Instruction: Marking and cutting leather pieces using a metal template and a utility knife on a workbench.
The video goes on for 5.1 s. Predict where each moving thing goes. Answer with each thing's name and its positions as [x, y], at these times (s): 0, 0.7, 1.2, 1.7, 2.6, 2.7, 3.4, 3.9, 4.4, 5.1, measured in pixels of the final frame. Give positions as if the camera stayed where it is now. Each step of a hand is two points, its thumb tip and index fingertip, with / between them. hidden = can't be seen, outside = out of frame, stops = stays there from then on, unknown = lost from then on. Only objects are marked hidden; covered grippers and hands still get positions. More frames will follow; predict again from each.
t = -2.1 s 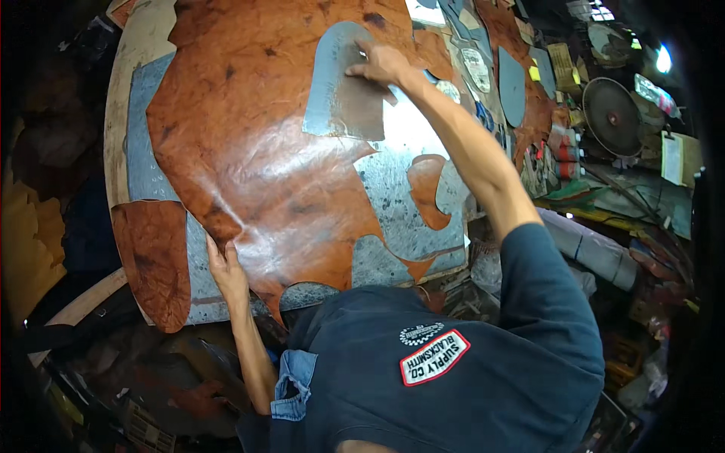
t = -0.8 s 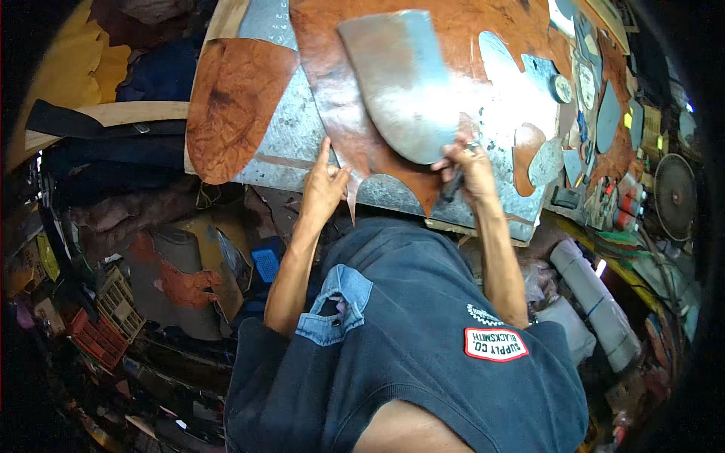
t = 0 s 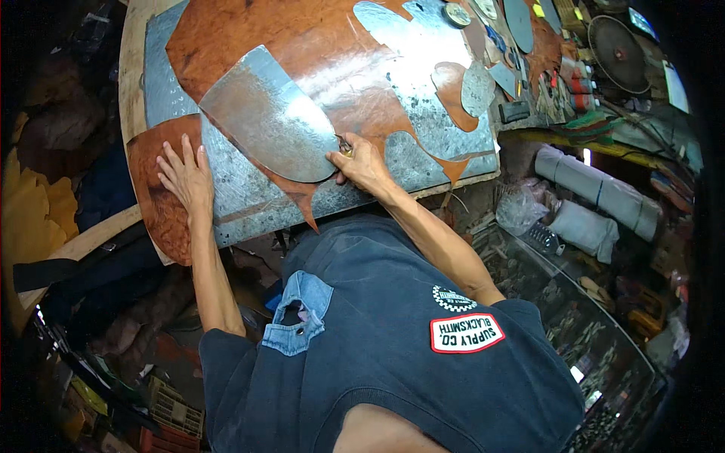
large rounded metal template marked SP115: [270, 116] [273, 113] [274, 105] [277, 106] [265, 112] [266, 112] [264, 115] [223, 25] [322, 92] [333, 86]
black-handled utility knife: [343, 156] [340, 161] [351, 171] [343, 181] [363, 194] [363, 194] [361, 193] [382, 151] [402, 111] [402, 102]
left hand: [202, 148]/[186, 133] [225, 123]/[207, 100] [220, 107]/[204, 88] [209, 91]/[206, 78] [226, 125]/[201, 104] [227, 126]/[202, 103] [215, 76]/[205, 83] [203, 88]/[202, 75] [370, 134]/[371, 130] [355, 167]/[327, 150]
right hand: [329, 154]/[333, 146] [326, 157]/[332, 125] [331, 152]/[330, 134] [312, 188]/[292, 175] [317, 185]/[329, 152] [318, 185]/[328, 153] [320, 185]/[327, 153] [349, 155]/[349, 137] [386, 114]/[379, 103] [398, 109]/[389, 92]

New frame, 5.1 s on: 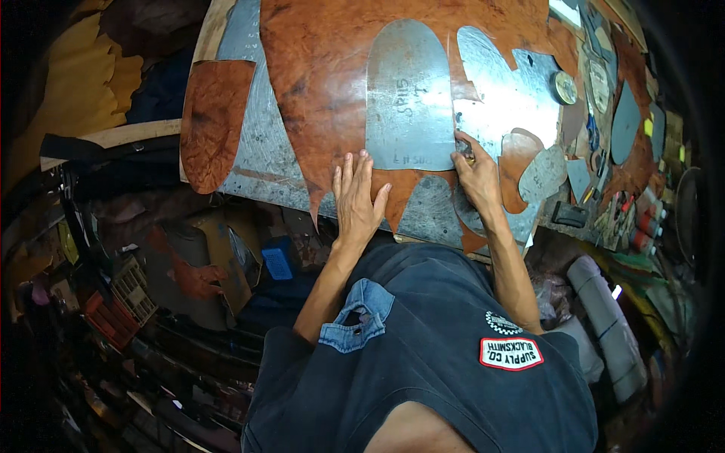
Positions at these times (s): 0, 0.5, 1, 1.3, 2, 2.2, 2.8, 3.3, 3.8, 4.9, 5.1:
large rounded metal template marked SP115: [409, 99] [407, 101] [407, 108] [407, 60] stops
small four-sided metal template: [579, 178] [579, 178] [579, 178] [579, 178] [579, 178] [575, 171] [597, 182] [389, 194] [398, 186] stops
black-handled utility knife: [464, 149] [462, 172] [462, 189] [464, 194] [562, 179] [580, 176] [618, 208] [465, 194] hidden hidden hidden
left hand: [386, 187]/[368, 157] [379, 190]/[361, 158] [379, 192]/[362, 160] [379, 196]/[361, 162] [387, 106]/[378, 81] [387, 107]/[365, 76] [392, 248]/[403, 229] [363, 173]/[375, 151] [369, 189]/[385, 168] [365, 183]/[380, 167] unknown
right hand: [457, 154]/[458, 133] [455, 174]/[460, 153] [452, 191]/[453, 168] [453, 194]/[454, 170] [566, 177]/[575, 170] [567, 179]/[584, 165] [603, 190]/[605, 188] [415, 183]/[403, 158] [397, 222]/[412, 204] [392, 220]/[405, 202] [393, 219]/[406, 202]

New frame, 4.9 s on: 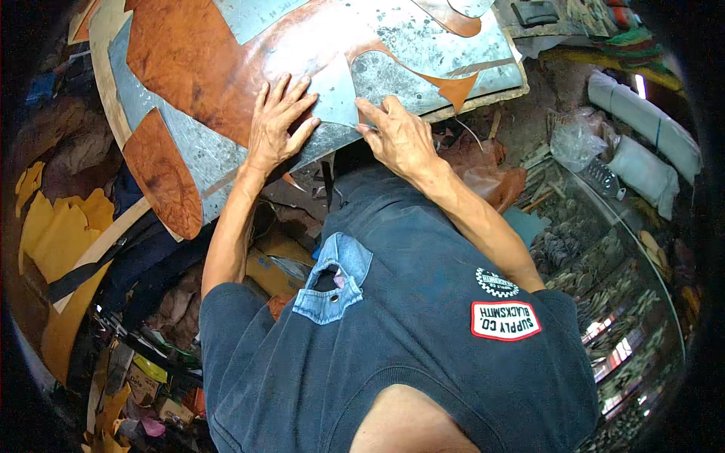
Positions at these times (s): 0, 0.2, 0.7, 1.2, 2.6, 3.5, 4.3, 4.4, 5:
black-handled utility knife: hidden hidden hidden [370, 171] [327, 92] [338, 142] [343, 63] [343, 67] [325, 75]
right hand: [363, 130]/[359, 104] [363, 128]/[360, 104] [363, 130]/[361, 105] [369, 181]/[373, 156] [327, 98]/[328, 89] [336, 149]/[343, 132] [353, 64]/[342, 56] [350, 66]/[334, 56] [336, 72]/[328, 65]

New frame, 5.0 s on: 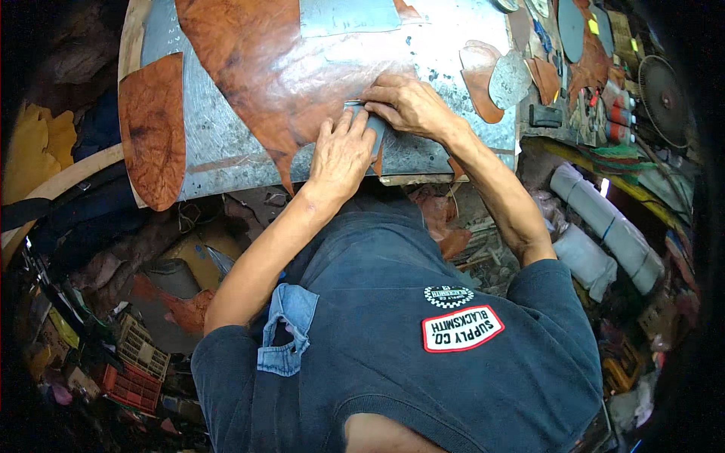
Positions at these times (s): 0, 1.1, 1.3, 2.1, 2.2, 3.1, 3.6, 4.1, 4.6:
black-handled utility knife: [360, 103] [376, 100] [386, 98] [398, 91] [400, 89] [396, 115] [395, 111] [392, 131] [376, 175]
left hand: [369, 153]/[366, 132] [369, 155]/[371, 125] [369, 156]/[372, 125] [367, 155]/[370, 125] [366, 155]/[369, 124] [365, 142]/[383, 110] [364, 142]/[384, 110] [368, 144]/[382, 111] [370, 144]/[378, 110]
right hand: [372, 105]/[366, 95] [385, 103]/[378, 93] [396, 102]/[387, 92] [412, 90]/[398, 83] [412, 90]/[399, 84] [393, 117]/[400, 101] [393, 114]/[399, 101] [395, 130]/[397, 119] [371, 178]/[379, 168]

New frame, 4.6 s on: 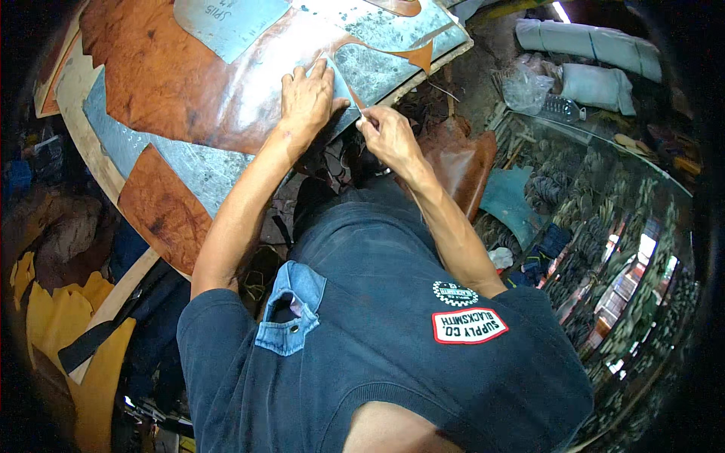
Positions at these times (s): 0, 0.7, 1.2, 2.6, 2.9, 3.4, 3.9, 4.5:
large rounded metal template marked SP115: [229, 19] [229, 19] [229, 19] [229, 19] [229, 19] [229, 19] [229, 19] outside
small four-sided metal template: [341, 91] [329, 82] [332, 73] outside stops
black-handled utility knife: [366, 118] [374, 106] [373, 82] [379, 32] [381, 48] [376, 59] [352, 40] [332, 36]
large brown leather hide: [190, 66] [190, 66] [190, 66] [190, 66] [190, 66] [214, 83] [217, 75] [217, 75]
left hand: [343, 101]/[327, 73] [321, 111]/[307, 85] [320, 103]/[314, 74] [251, 146]/[226, 156] [224, 171]/[216, 177] [250, 165]/[238, 171] [239, 140]/[207, 139] [272, 89]/[234, 86]
right hand: [363, 122]/[364, 112] [385, 113]/[379, 102] [362, 88]/[357, 80] [366, 33]/[356, 22] [349, 38]/[342, 30] [360, 63]/[366, 63] [341, 47]/[343, 42] [299, 29]/[303, 31]

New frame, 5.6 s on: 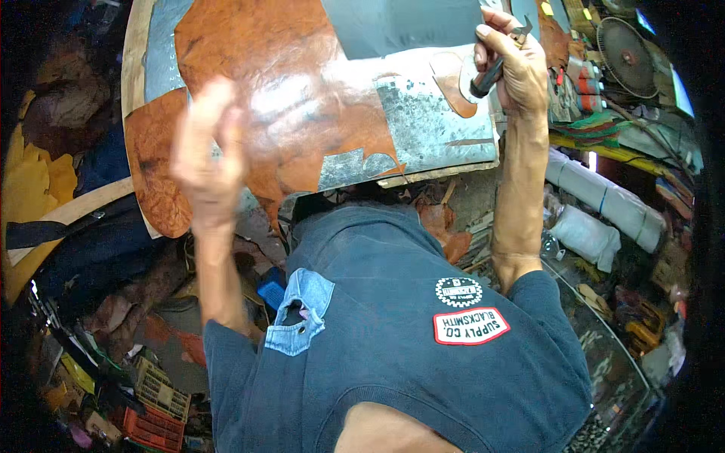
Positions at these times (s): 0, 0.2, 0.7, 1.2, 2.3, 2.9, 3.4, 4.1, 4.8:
large rounded metal template marked SP115: [402, 23] [356, 60] [252, 82] [263, 108] [328, 80] [326, 80] [316, 82] stops
black-handled utility knife: [496, 68] [506, 71] [395, 137] [345, 157] [399, 136] [397, 133] [376, 120] [363, 159] hidden
left hand: [250, 113]/[244, 90] [276, 72]/outside [216, 104]/[219, 92] [229, 126]/[230, 117] [263, 184]/[237, 160] [267, 81]/[254, 58] [274, 74]/[259, 43] [274, 86]/[255, 54] [274, 87]/[258, 53]
right hand: [484, 30]/[474, 12] [481, 62]/[465, 45] [371, 133]/[368, 104] [332, 158]/[323, 144] [375, 118]/[380, 91] [375, 115]/[378, 91] [370, 118]/[372, 95] [362, 151]/[374, 114] [356, 157]/[375, 112]

